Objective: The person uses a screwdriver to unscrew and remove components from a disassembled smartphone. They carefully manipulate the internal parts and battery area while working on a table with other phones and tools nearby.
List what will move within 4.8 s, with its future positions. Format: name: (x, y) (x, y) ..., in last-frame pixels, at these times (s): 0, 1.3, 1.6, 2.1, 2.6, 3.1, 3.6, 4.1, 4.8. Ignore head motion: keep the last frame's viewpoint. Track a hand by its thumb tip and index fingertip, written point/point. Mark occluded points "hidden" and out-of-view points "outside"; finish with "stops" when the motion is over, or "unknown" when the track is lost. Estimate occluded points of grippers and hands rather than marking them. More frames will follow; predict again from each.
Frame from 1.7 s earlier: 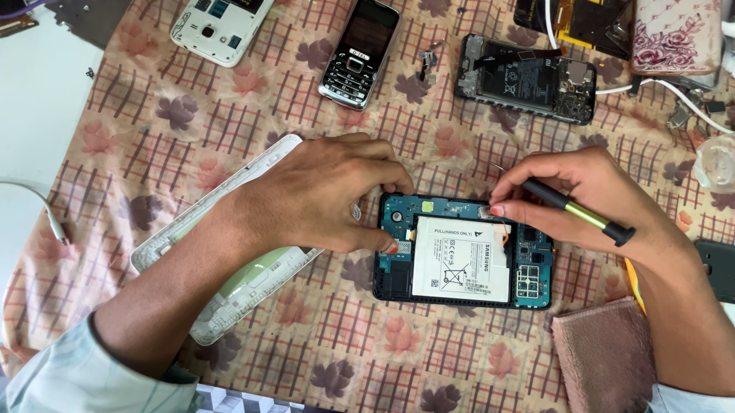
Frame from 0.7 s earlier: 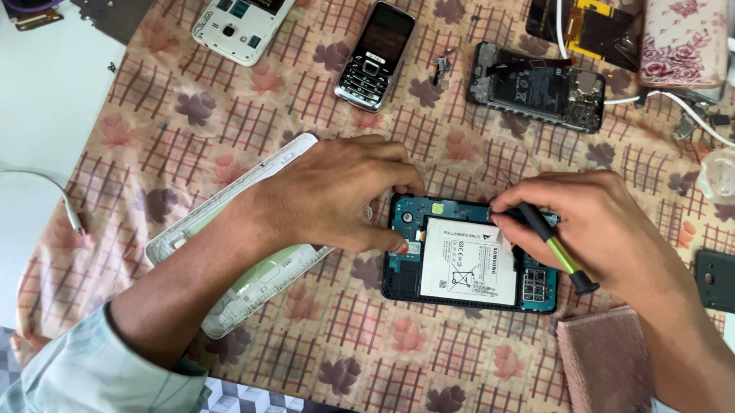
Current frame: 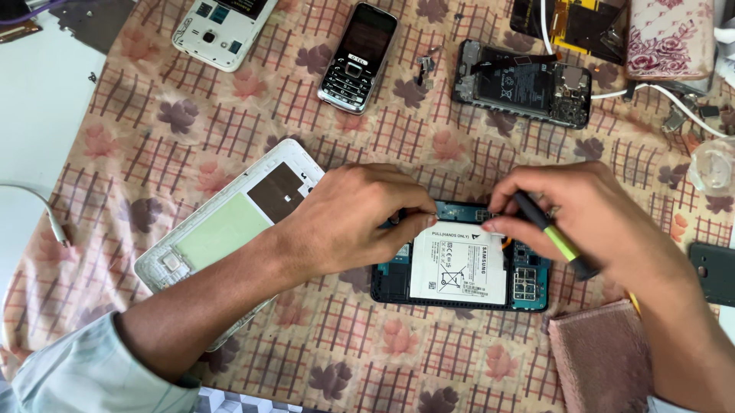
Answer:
black and green screwdriver: (549, 229) (587, 189) (590, 188) (586, 187) (587, 185) stops
right hand: (494, 230)/(495, 210) (518, 196)/(516, 216) (513, 198)/(519, 225) (511, 199)/(519, 226) (510, 197)/(517, 224) (510, 194)/(521, 226) stops

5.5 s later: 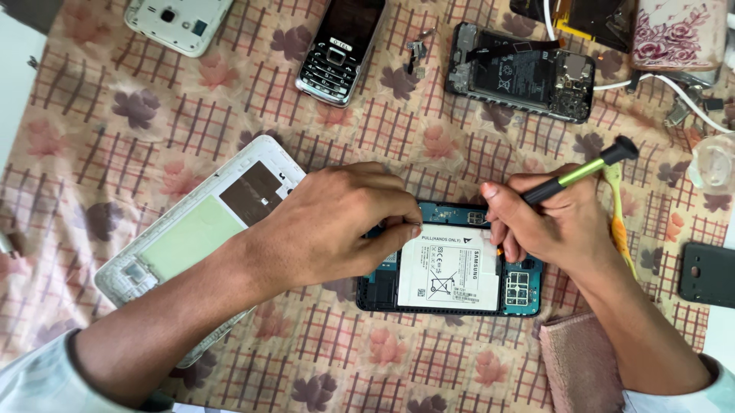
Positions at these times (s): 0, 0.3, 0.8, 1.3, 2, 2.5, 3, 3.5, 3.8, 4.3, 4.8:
black and green screwdriver: (563, 181) (538, 188) (587, 221) (551, 218) (543, 207) (534, 211) (537, 206) (529, 206) (525, 203) (527, 224) (525, 223)
opened Samsung device with white battery: (449, 257) (448, 262) (445, 271) (445, 271) (443, 267) (442, 266) (441, 264) (442, 264) (443, 261) (443, 263) (435, 265)
left hand: (412, 235)/(405, 229) (410, 237)/(405, 231) (427, 254)/(437, 246) (456, 220)/(456, 206) (441, 219)/(448, 211) (441, 219)/(444, 211) (443, 217)/(449, 207) (431, 216)/(449, 211) (426, 214)/(455, 211) (423, 214)/(445, 209) (420, 213)/(440, 211)
right hand: (490, 194)/(493, 225) (473, 203)/(479, 230) (547, 171)/(530, 151) (476, 211)/(475, 194) (480, 211)/(478, 197) (479, 213)/(480, 202) (477, 209)/(476, 196) (473, 212)/(473, 193) (475, 209)/(476, 194) (478, 230)/(473, 199) (474, 220)/(476, 207)

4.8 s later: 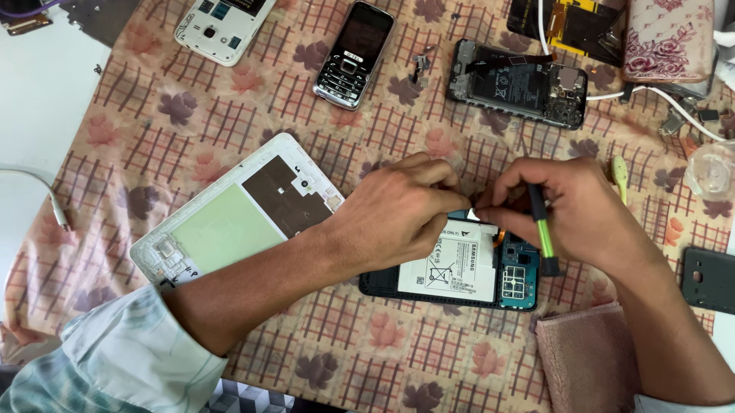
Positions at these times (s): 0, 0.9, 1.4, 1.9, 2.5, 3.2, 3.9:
black and green screwdriver: (541, 221) (541, 211) (543, 208) (545, 205) (540, 209) (519, 200) (516, 218)
opened Samsung device with white battery: (449, 255) (455, 251) (458, 252) (463, 251) (462, 254) (457, 251) (461, 246)
left hand: (436, 208)/(456, 207) (434, 215)/(459, 217) (436, 220)/(461, 218) (433, 225)/(462, 222) (426, 217)/(463, 215) (423, 225)/(460, 214) (475, 305)/(451, 201)
right hand: (490, 218)/(493, 205) (490, 213)/(489, 198) (491, 220)/(487, 197) (494, 219)/(489, 193) (492, 216)/(488, 194) (480, 220)/(491, 205) (507, 240)/(496, 186)

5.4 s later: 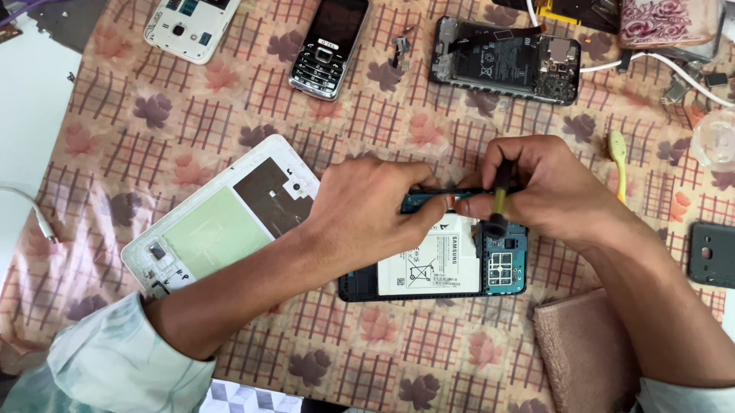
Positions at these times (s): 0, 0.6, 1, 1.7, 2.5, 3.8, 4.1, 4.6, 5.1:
black and green screwdriver: (501, 192) (547, 184) (524, 201) (578, 208) (512, 222) (513, 220) (510, 220) (518, 221) (517, 219)
opened Samsung device with white battery: (433, 244) (434, 248) (433, 250) (432, 252) (431, 250) (423, 252) stops
left hand: (443, 204)/(423, 194) (442, 208)/(430, 203) (442, 208)/(426, 204) (441, 209)/(421, 206) (461, 248)/(408, 208) (455, 235)/(411, 208) (453, 240)/(412, 204) stops
right hand: (469, 208)/(486, 197) (479, 207)/(519, 194) (485, 225)/(505, 204) (522, 208)/(551, 199) (487, 215)/(497, 214) (482, 220)/(498, 210) (475, 223)/(499, 210) (488, 226)/(507, 213) (485, 224)/(509, 208)

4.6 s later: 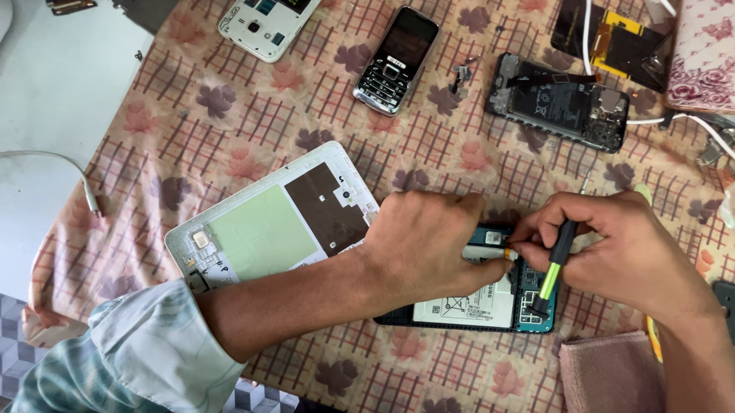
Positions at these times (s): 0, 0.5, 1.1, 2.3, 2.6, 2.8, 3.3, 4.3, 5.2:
left hand: (501, 268)/(462, 226) (498, 269)/(459, 228) (498, 271)/(464, 229) (499, 269)/(464, 232) (499, 265)/(466, 231) (500, 265)/(467, 234) (498, 272)/(474, 238) (478, 256)/(460, 246) (482, 255)/(460, 243)
right hand: (526, 258)/(547, 248) (523, 256)/(550, 244) (526, 253)/(550, 241) (531, 254)/(557, 245) (534, 253)/(563, 247) (534, 253)/(562, 249) (531, 258)/(563, 250) (532, 265)/(554, 253) (532, 267)/(552, 251)

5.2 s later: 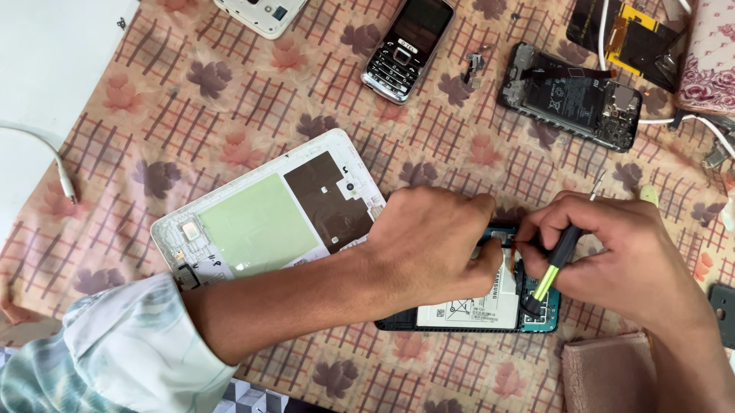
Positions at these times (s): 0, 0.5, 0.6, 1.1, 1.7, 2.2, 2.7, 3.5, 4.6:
black and green screwdriver: (557, 260) (551, 261) (555, 262) (560, 260) (566, 259) (560, 251) (535, 272) (538, 277) (545, 281)
opened Samsung device with white battery: (469, 278) (467, 278) (467, 277) (469, 274) (471, 273) (484, 290) (475, 321) stops
left hand: (485, 247)/(462, 234) (487, 244)/(463, 232) (487, 243)/(464, 231) (489, 242)/(462, 230) (491, 238)/(463, 230) (483, 250)/(459, 243) (457, 285)/(455, 259) (461, 281)/(477, 241) (465, 283)/(474, 249)
right hand: (531, 259)/(553, 244) (531, 258)/(535, 239) (532, 258)/(539, 239) (540, 250)/(550, 240) (541, 246)/(546, 231) (523, 254)/(540, 237) (520, 268)/(515, 260) (509, 278)/(532, 269) (513, 269)/(536, 267)

